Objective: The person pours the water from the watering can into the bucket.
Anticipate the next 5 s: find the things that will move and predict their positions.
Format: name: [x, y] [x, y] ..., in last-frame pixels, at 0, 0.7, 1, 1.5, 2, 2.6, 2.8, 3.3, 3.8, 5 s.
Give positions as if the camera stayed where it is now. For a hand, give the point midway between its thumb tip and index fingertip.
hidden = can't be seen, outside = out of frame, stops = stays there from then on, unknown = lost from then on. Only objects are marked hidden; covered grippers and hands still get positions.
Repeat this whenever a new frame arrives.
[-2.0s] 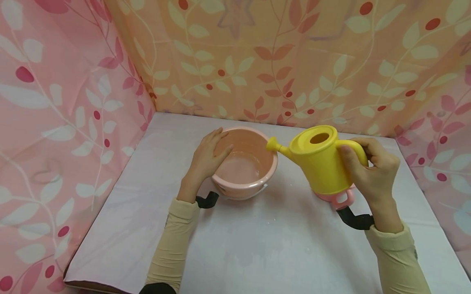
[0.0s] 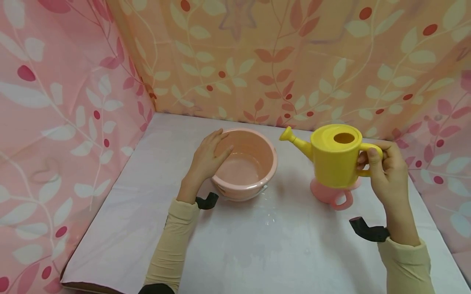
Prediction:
yellow watering can: [336, 156] [353, 144] [362, 142] [374, 136] [377, 140] [379, 145] [378, 148] [372, 155] [369, 158] [367, 159]
right hand: [368, 147] [390, 146] [403, 145] [416, 142] unknown

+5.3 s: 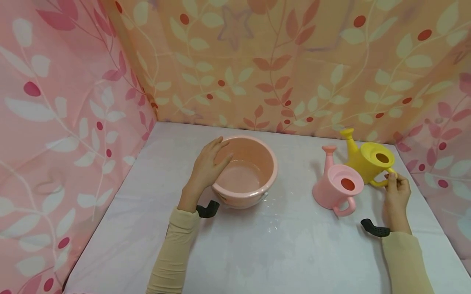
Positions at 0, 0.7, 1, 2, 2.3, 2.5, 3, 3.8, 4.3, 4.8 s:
right hand: [394, 173] [399, 176] [402, 179] [382, 189] [372, 194] [366, 198] [356, 202] [350, 203] [356, 202] [363, 200]

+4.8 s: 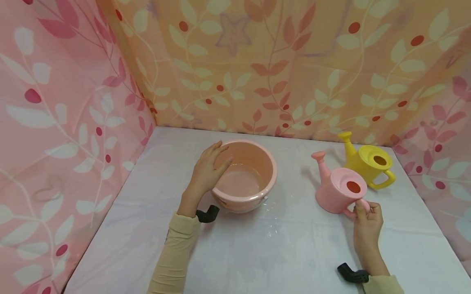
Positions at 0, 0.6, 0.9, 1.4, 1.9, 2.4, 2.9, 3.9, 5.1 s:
pink watering can: [340, 190] [342, 187] [344, 181] [338, 177] [333, 176] [327, 178] [319, 182] [315, 184] [314, 179]
right hand: [362, 202] [368, 199] [371, 191] [367, 186] [364, 184] [357, 183] [349, 185] [341, 181] [341, 173]

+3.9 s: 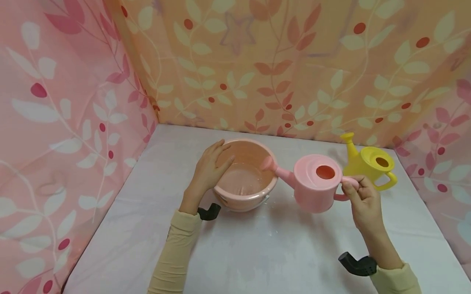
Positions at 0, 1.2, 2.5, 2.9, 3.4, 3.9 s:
right hand: [343, 182] [343, 173] [341, 171] stops

